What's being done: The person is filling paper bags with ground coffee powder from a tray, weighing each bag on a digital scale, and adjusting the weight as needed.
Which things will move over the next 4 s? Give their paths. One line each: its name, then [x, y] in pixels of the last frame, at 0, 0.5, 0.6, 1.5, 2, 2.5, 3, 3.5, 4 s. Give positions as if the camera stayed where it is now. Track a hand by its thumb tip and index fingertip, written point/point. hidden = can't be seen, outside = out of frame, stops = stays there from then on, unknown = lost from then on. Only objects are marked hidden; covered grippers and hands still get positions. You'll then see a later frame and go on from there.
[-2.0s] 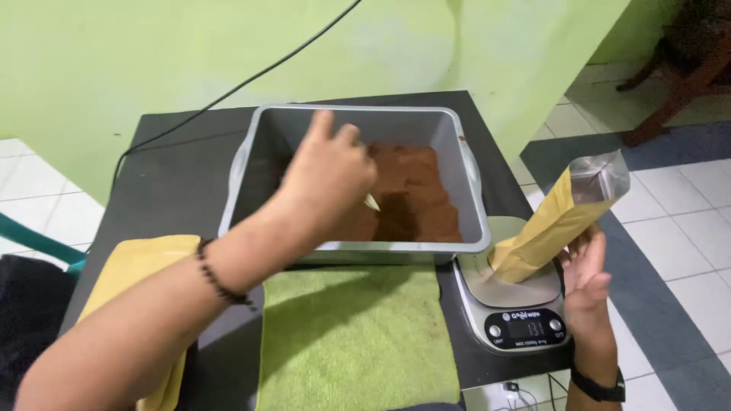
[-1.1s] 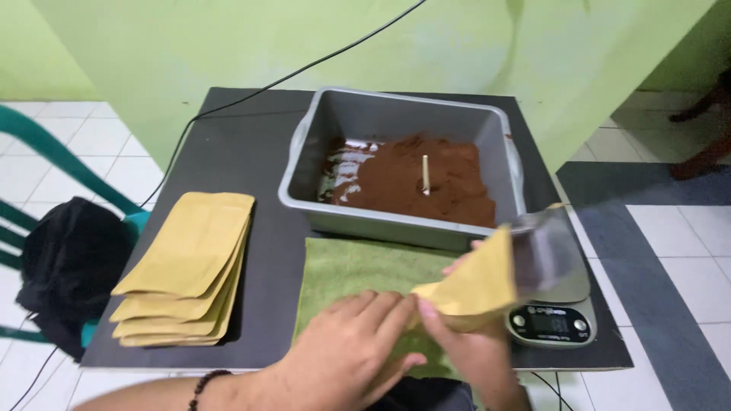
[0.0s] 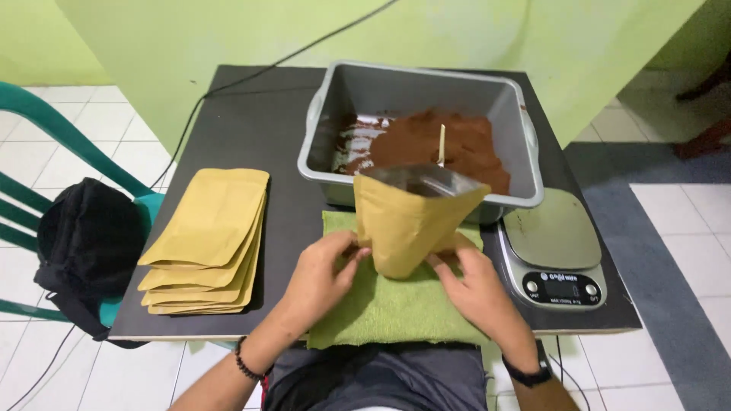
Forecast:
yellow paper pouch: [409, 223] [388, 223] [389, 221] [383, 227] [378, 226] [385, 225] stops
right hand: [430, 259]/[427, 247] [427, 260]/[417, 253] [426, 259]/[422, 248] [437, 266]/[424, 245] [438, 250]/[431, 242] [426, 256]/[418, 234] [419, 263]/[415, 259] stops

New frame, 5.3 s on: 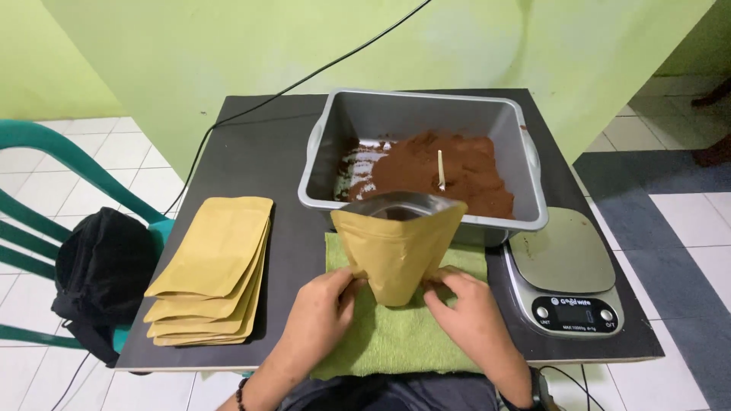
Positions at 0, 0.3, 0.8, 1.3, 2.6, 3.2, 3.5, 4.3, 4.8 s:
yellow paper pouch: [396, 247] [396, 248] [395, 257] [392, 256] [395, 258] [395, 259] [393, 262] [398, 273] [396, 267]
left hand: [359, 286]/[363, 283] [363, 287]/[359, 294] [363, 293]/[365, 296] [360, 296]/[358, 304] [363, 298]/[361, 300] [359, 298]/[360, 303] [359, 301]/[363, 300] [432, 268]/[415, 209] [424, 215]/[417, 235]
right hand: [429, 292]/[418, 275] [421, 295]/[418, 283] [422, 296]/[418, 291] [419, 298]/[412, 289] [418, 301]/[414, 296] [422, 300]/[417, 297] [420, 298]/[415, 289] [437, 233]/[429, 212] [437, 229]/[432, 224]

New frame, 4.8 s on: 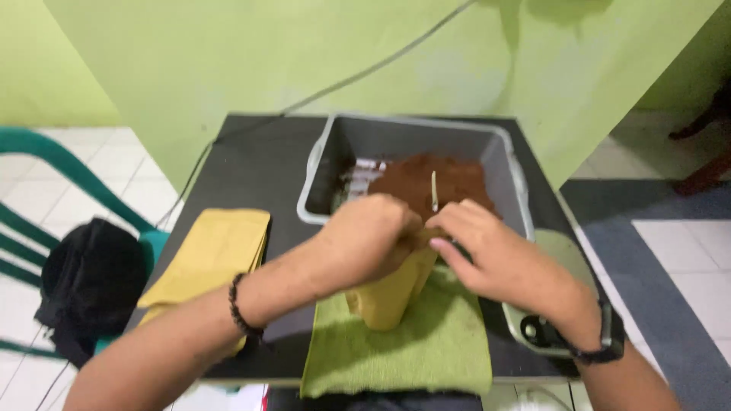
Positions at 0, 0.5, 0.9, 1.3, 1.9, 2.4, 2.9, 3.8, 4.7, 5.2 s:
yellow paper pouch: [392, 283] [387, 284] [381, 282] [380, 279] [267, 257] [221, 130] [253, 130] stops
yellow paper pouch: [214, 253] [214, 253] [214, 253] [214, 253] [214, 253] [214, 253] [214, 253] [214, 253] [199, 256] [187, 228]
left hand: [420, 233]/[413, 252] [390, 254]/[374, 254] [363, 258]/[334, 262] [358, 262]/[312, 264] [234, 228]/[206, 260] [199, 100]/[187, 119] [242, 116]/[229, 129] [215, 217]/[203, 196] [220, 230]/[221, 200] [196, 259]/[189, 251]
right hand: [433, 247]/[428, 242] [429, 254]/[427, 252] [430, 256]/[434, 255] [431, 256]/[443, 255] [329, 237]/[327, 147] [351, 258]/[303, 232] [346, 255]/[306, 227] [346, 256]/[304, 227] [340, 253]/[301, 227] [343, 308]/[326, 194]

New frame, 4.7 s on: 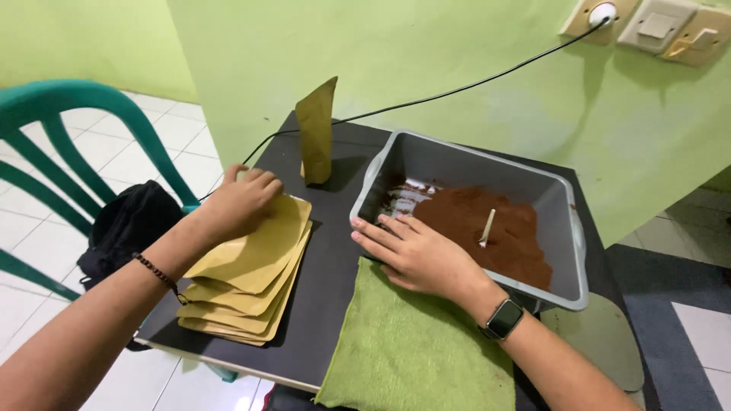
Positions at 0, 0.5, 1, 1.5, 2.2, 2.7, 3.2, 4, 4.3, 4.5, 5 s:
yellow paper pouch: [257, 242] [349, 228] [504, 373] [496, 367] [548, 382] outside [653, 236] [634, 226] stops
white plastic spoon: [488, 226] [488, 226] [488, 226] [488, 226] [488, 226] [488, 226] [479, 234] [525, 255] [519, 229] [516, 263] [532, 209]
left hand: [267, 219]/[275, 191] [270, 246]/[268, 238] [430, 333]/[417, 329] [406, 328]/[387, 330] [467, 356]/[483, 334] [510, 225]/[512, 192] [469, 216]/[475, 214] [512, 232]/[508, 226] [505, 208]/[498, 202] [508, 238]/[494, 234] [510, 194]/[495, 192]
right hand: [383, 268]/[354, 234] [401, 327]/[398, 210] outside/[464, 359] outside outside/[458, 370] [655, 277]/[685, 252] [586, 263]/[638, 243] [573, 264]/[602, 237] stops

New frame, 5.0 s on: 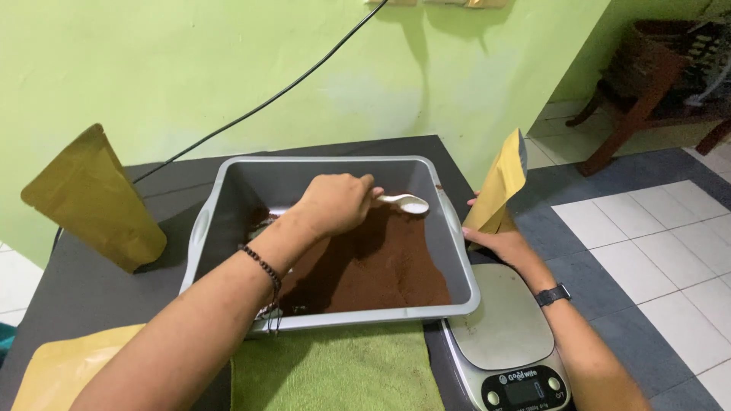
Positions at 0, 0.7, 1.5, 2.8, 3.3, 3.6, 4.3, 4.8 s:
white plastic spoon: [403, 202] [396, 207] [397, 199] [400, 211] [396, 213] [395, 205] [396, 197] [389, 195]
left hand: [376, 194]/[364, 194] [361, 211]/[364, 204] [365, 207]/[374, 198] [363, 208]/[374, 203] [364, 210]/[371, 204] [367, 205]/[374, 198] [370, 203]/[376, 192] [363, 199]/[370, 189]

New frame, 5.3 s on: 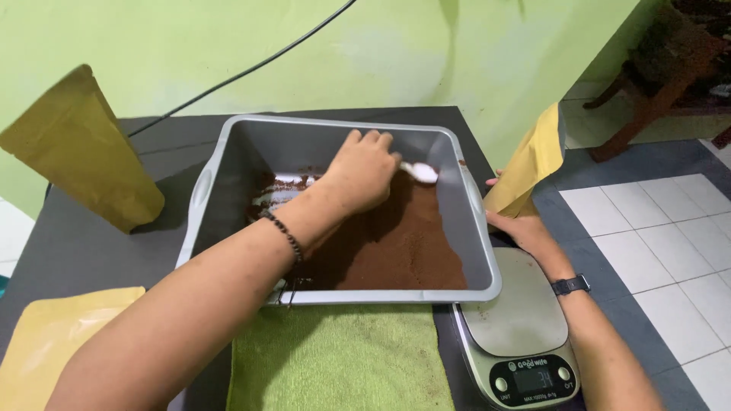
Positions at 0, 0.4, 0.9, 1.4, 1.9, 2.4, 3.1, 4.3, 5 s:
white plastic spoon: [416, 171] [414, 185] [418, 186] [423, 189] [421, 204] [421, 218] [437, 231] [422, 213] [418, 199]
left hand: [381, 173]/[390, 165] [375, 186]/[380, 182] [378, 178]/[391, 177] [380, 182]/[390, 180] [385, 190]/[391, 192] [389, 206]/[391, 202] [402, 214]/[408, 209] [384, 197]/[394, 194] [382, 194]/[393, 185]

